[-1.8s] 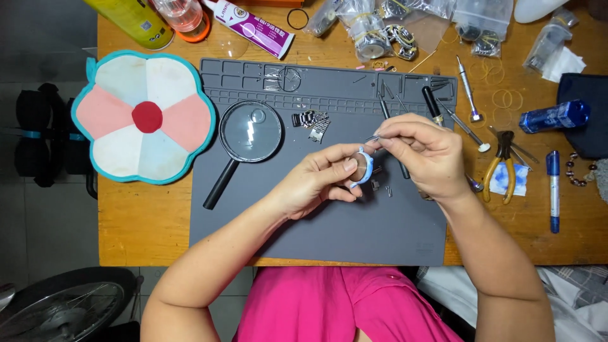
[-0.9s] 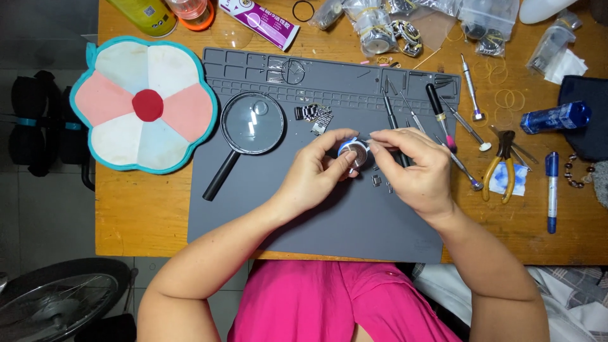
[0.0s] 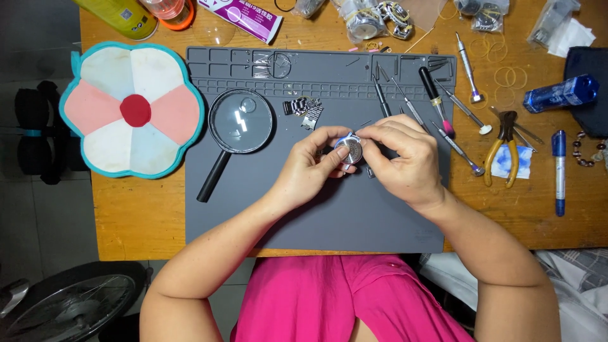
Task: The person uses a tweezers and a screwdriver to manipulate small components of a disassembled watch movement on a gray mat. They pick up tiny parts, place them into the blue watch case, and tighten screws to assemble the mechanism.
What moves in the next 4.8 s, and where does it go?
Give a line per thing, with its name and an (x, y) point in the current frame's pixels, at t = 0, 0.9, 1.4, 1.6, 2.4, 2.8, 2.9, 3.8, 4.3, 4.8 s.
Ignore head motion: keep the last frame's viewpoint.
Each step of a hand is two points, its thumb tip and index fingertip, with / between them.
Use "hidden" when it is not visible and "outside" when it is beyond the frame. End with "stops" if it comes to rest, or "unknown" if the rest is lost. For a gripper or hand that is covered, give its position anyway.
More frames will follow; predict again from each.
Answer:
blue watch case: (350, 150) (350, 153) (336, 148) (334, 151) (308, 131) (320, 132) (328, 138) (341, 150) stops
left hand: (348, 147)/(352, 133) (350, 150)/(355, 135) (335, 144)/(338, 133) (341, 145)/(344, 139) (305, 111)/(314, 111) (320, 130)/(322, 115) (324, 131)/(331, 122) (342, 142)/(347, 134) stops
right hand: (370, 133)/(361, 135) (366, 136)/(359, 132) (366, 129)/(356, 129) (361, 136)/(350, 136) (373, 109)/(368, 108) (349, 118)/(350, 123) (347, 118)/(350, 121) (361, 149)/(357, 119) (358, 152)/(351, 125) (356, 151)/(349, 126)

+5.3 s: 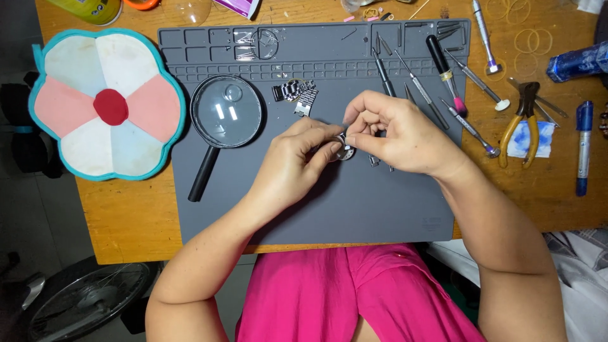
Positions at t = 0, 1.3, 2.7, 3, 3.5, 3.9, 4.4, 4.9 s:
blue watch case: (340, 143) (318, 142) (331, 134) (329, 133) (320, 131) (330, 133) (316, 119) (274, 101)
left hand: (340, 144)/(346, 132) (311, 126)/(317, 131) (328, 127)/(333, 117) (330, 129)/(332, 115) (324, 130)/(325, 118) (327, 127)/(330, 120) (301, 106)/(309, 98) (268, 93)/(279, 77)
right hand: (352, 140)/(342, 123) (334, 131)/(329, 131) (345, 120)/(344, 129) (344, 118)/(343, 127) (336, 124)/(337, 121) (344, 120)/(335, 118) (358, 105)/(351, 99) (320, 115)/(317, 110)

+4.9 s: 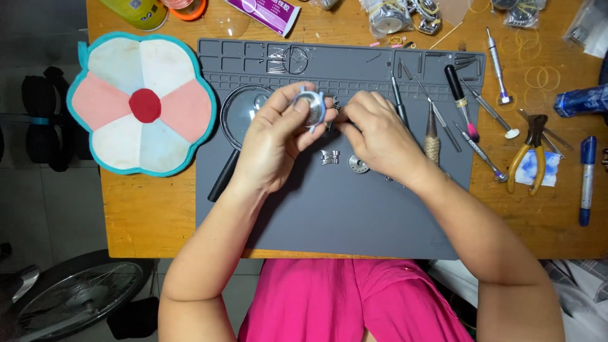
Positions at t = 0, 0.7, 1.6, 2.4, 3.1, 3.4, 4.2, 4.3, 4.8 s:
blue watch case: (309, 108) (350, 133) (318, 108) (343, 134) (357, 172) (352, 172) (339, 152) (331, 142) (333, 145)
left hand: (305, 100)/(314, 87) (336, 135)/(358, 113) (321, 115)/(321, 92) (353, 138)/(348, 115) (368, 175)/(380, 158) (364, 177)/(377, 159) (347, 152)/(359, 135) (336, 141)/(349, 118) (351, 147)/(352, 131)
right hand: (345, 125)/(342, 121) (378, 120)/(375, 116) (383, 119)/(378, 118) (394, 119)/(388, 120) (287, 51)/(288, 48) (248, 37)/(248, 38) (250, 33)/(253, 32) (281, 15)/(285, 14) (369, 148)/(371, 140)

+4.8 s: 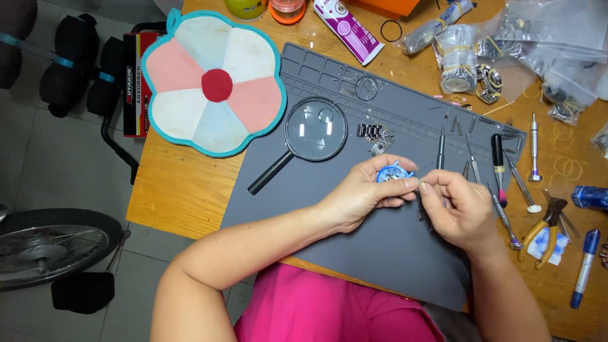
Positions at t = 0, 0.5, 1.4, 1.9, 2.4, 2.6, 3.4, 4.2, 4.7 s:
blue watch case: (393, 177) (398, 182) (407, 188) (405, 182) (412, 180) (414, 182) (419, 181) (417, 182) (419, 186)
thin metal pin: (418, 181) (425, 193) (436, 188) (426, 189) (435, 181) stops
left hand: (414, 183)/(414, 169) (418, 189)/(417, 177) (420, 187)/(426, 181) (407, 174)/(417, 170) (416, 176)/(412, 168) (417, 176)/(412, 170) (421, 179)/(419, 168) (420, 182)/(421, 170) (425, 187)/(425, 173)
right hand: (424, 188)/(427, 181) (433, 193)/(428, 191) (448, 185)/(441, 187) (437, 186)/(431, 191) (443, 182)/(440, 180) (443, 182)/(444, 178) (450, 184)/(440, 187) (447, 184)/(440, 185) (443, 190)/(439, 190)

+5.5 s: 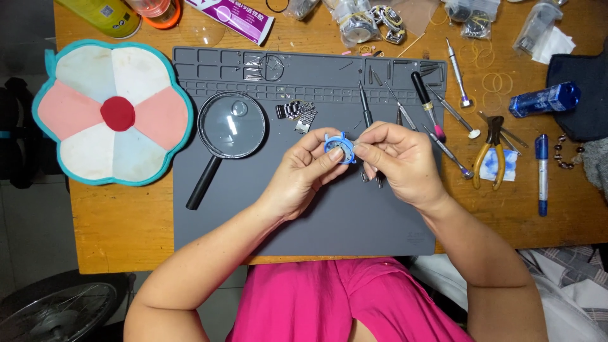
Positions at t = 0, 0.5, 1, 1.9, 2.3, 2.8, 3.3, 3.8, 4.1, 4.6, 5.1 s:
silver screwdriver with white cap: (455, 113) (455, 113) (455, 113) (455, 113) (455, 113) (455, 113) (455, 113) (423, 137) (389, 162) stops
left hand: (339, 149)/(342, 135) (346, 157)/(346, 144) (348, 160)/(349, 146) (335, 152)/(336, 138) (334, 154)/(334, 138) (333, 150)/(332, 137) (330, 148)/(332, 136) (338, 155)/(337, 142) (337, 159)/(337, 145) stops
right hand: (358, 144)/(356, 144) (358, 157)/(364, 149) (357, 160)/(364, 154) (497, 107)/(507, 103) (366, 140)/(381, 124) (545, 86)/(558, 75) (496, 113)/(493, 108) (443, 148)/(430, 130) (420, 164)/(398, 160) (416, 167)/(393, 161) (412, 167)/(389, 166)

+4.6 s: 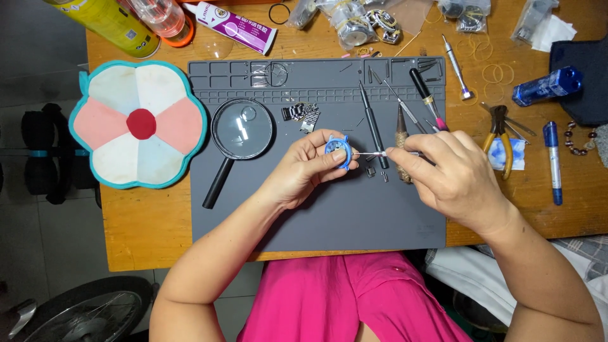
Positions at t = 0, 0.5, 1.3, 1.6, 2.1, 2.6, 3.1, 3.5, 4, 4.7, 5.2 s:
blue watch case: (338, 152) (337, 152) (336, 152) (335, 149) (336, 152) (342, 170) (342, 137) (335, 133) stops
silver screwdriver with white cap: (388, 154) (387, 155) (386, 158) (384, 160) (384, 174) (391, 200) (392, 148) (378, 135) (378, 130) (376, 132) (379, 136)
left hand: (343, 156)/(342, 143) (343, 155)/(343, 143) (345, 157)/(343, 145) (344, 154)/(342, 142) (344, 155)/(346, 142) (350, 174)/(355, 159) (346, 137)/(349, 127) (337, 133)/(341, 124) (337, 128)/(342, 120) (341, 126)/(346, 117) (343, 128)/(348, 119)
right hand: (415, 155)/(391, 150) (410, 155)/(388, 155) (416, 158)/(391, 157) (404, 161)/(390, 158) (403, 176)/(391, 174) (393, 203)/(396, 198) (395, 150)/(400, 149) (385, 137)/(381, 136) (379, 130)/(379, 124) (384, 133)/(380, 130) (381, 135)/(383, 135)

